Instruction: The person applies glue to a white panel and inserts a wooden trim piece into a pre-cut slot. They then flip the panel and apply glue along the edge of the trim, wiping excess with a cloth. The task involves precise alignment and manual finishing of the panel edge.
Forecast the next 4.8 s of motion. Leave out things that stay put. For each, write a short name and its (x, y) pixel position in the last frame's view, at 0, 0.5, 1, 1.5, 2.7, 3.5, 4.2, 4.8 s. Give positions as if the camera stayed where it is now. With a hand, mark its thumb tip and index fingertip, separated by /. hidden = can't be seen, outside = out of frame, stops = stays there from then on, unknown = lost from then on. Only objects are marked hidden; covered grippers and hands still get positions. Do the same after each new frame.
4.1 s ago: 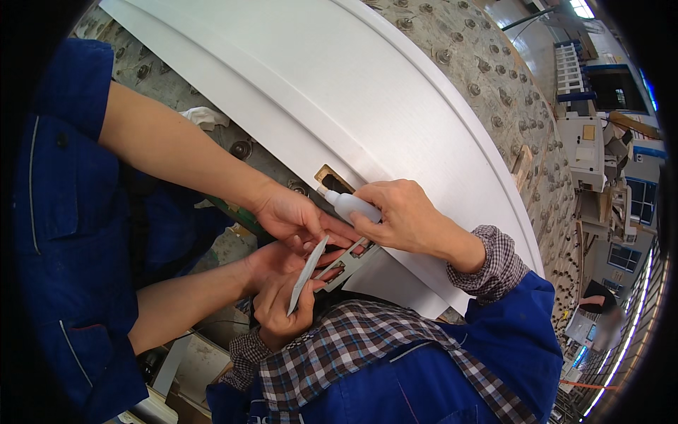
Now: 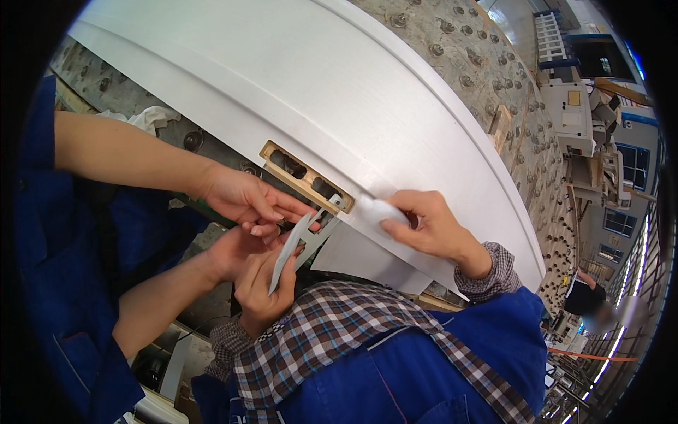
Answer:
small white glue bottle: (381, 213) (417, 151) stops
folded grey sandpaper disc: hidden (314, 225) (310, 217) (273, 228) (214, 297) (216, 288) (228, 272) (267, 230)
crumpled white cloth: (146, 118) (146, 118) (146, 118) (146, 118) (137, 118) (367, 208) (349, 203) (501, 102)
right hand: (385, 225)/(380, 210) (398, 161)/(408, 138) (417, 173)/(434, 146) (376, 220)/(381, 206) (133, 190)/(142, 90) (364, 228)/(370, 204) (346, 226)/(361, 217) (491, 123)/(520, 116)

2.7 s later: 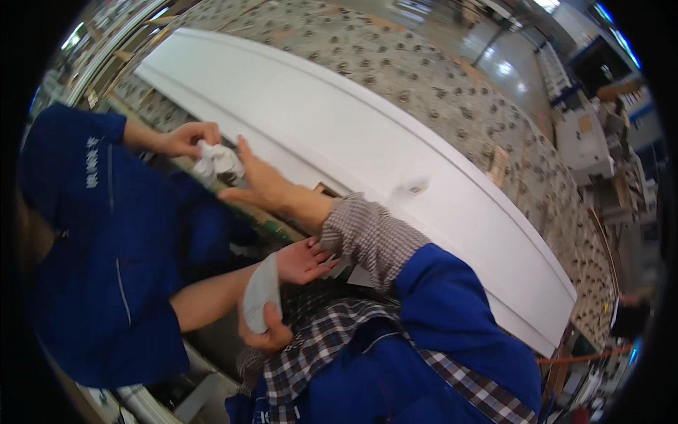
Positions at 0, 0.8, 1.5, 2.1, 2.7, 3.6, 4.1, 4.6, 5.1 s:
folded grey sandpaper disc: (262, 293) (265, 280) (277, 270) (308, 251) (331, 243) (341, 244) (330, 246) (339, 255) (336, 247)
crumpled white cloth: (218, 162) (387, 241) (373, 238) (477, 135) (466, 138) stops
left hand: (262, 319)/(241, 299) (266, 290)/(260, 278) (277, 280)/(273, 273) (312, 261)/(314, 252) (329, 251)/(329, 243) (337, 253)/(334, 249) (331, 257)/(324, 243) (344, 270)/(321, 229) (331, 267)/(324, 254)
right hand: (209, 211)/(221, 145) (385, 255)/(385, 230) (370, 253)/(378, 240) (464, 151)/(484, 138) (351, 234)/(343, 221) (356, 231)/(353, 223) (354, 238)/(347, 221) (360, 265)/(354, 237) (357, 270)/(347, 235)

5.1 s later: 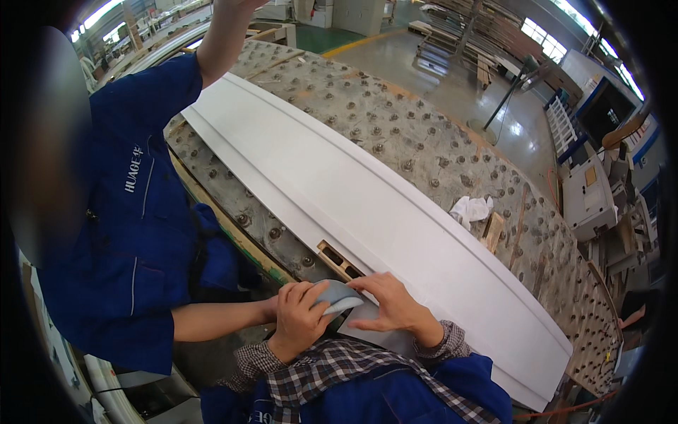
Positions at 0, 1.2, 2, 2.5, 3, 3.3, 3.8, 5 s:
folded grey sandpaper disc: (338, 298) (333, 290) (336, 291) (342, 320) (343, 316) (343, 324) (347, 294) (334, 289)
left hand: (331, 315)/(326, 302) (325, 294)/(324, 278) (328, 301)/(330, 293) (340, 314)/(346, 304) (347, 327)/(350, 313) (334, 309)/(338, 306) (315, 284)/(329, 281) (338, 301)/(332, 293)
right hand: (353, 320)/(349, 289) (350, 293)/(350, 291) (359, 287)/(349, 271) (360, 336)/(352, 303) (352, 326)/(355, 313) (354, 322)/(353, 309) (363, 302)/(362, 292) (360, 289)/(359, 275)

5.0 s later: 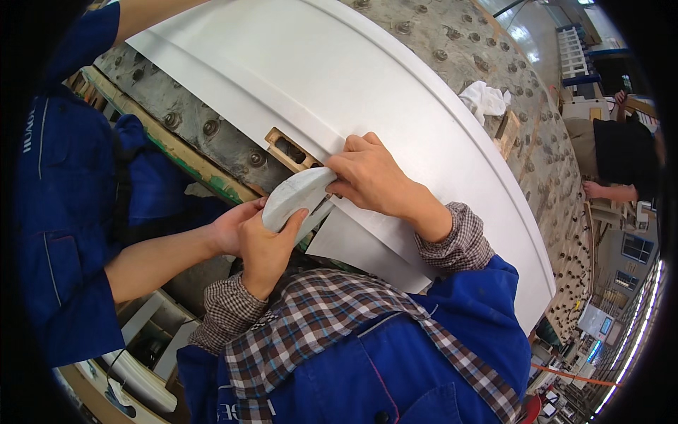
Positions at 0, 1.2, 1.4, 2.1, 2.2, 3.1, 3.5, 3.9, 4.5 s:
right hand: (333, 193)/(330, 174) (336, 198)/(338, 185) (336, 197)/(340, 186) (334, 194)/(338, 182) (337, 195)/(341, 184) (342, 193)/(341, 184) (339, 198)/(332, 189) (342, 194)/(337, 185) (340, 195)/(335, 185)

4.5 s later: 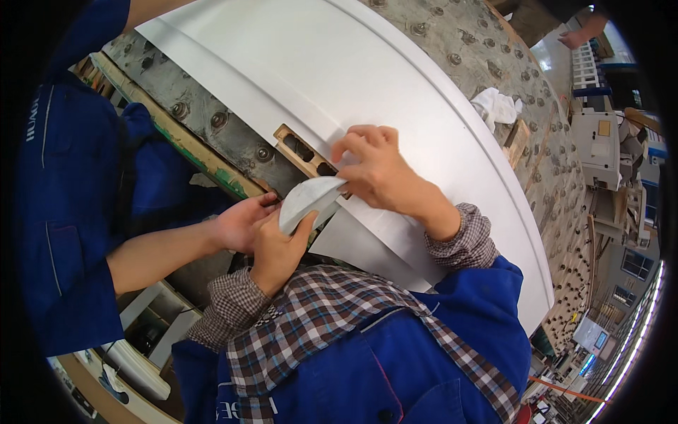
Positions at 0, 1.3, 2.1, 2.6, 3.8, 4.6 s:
folded grey sandpaper disc: (309, 199) (304, 198) (304, 195) (307, 195) (283, 179) (300, 180)
left hand: (309, 216)/(304, 203) (307, 212)/(302, 199) (305, 209)/(301, 197) (309, 212)/(305, 199) (270, 197)/(264, 180) (287, 198)/(284, 185)
right hand: (346, 195)/(341, 185) (343, 191)/(338, 182) (342, 187)/(341, 177) (344, 189)/(342, 178) (312, 163)/(294, 152) (316, 166)/(295, 154)

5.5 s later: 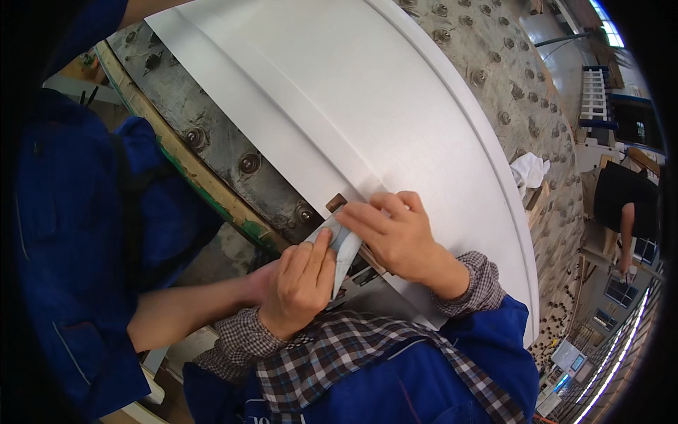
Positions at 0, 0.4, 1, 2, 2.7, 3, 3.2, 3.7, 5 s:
folded grey sandpaper disc: (341, 246) (329, 257) (340, 260) (339, 291) (484, 231) (481, 227) (479, 227) (476, 224) (520, 205)
left hand: (326, 266)/(322, 249) (316, 274)/(314, 257) (324, 273)/(322, 263) (317, 276)/(296, 241) (367, 248)/(358, 220) (387, 269)/(380, 243) (374, 244)/(364, 215) (337, 235)/(340, 196) (355, 259)/(363, 261)
right hand: (359, 239)/(346, 216) (355, 245)/(334, 223) (362, 248)/(345, 226) (390, 267)/(380, 255) (468, 232)/(467, 232) (465, 229)/(466, 229) (463, 228)/(465, 230) (457, 227)/(460, 228) (493, 209)/(489, 203)

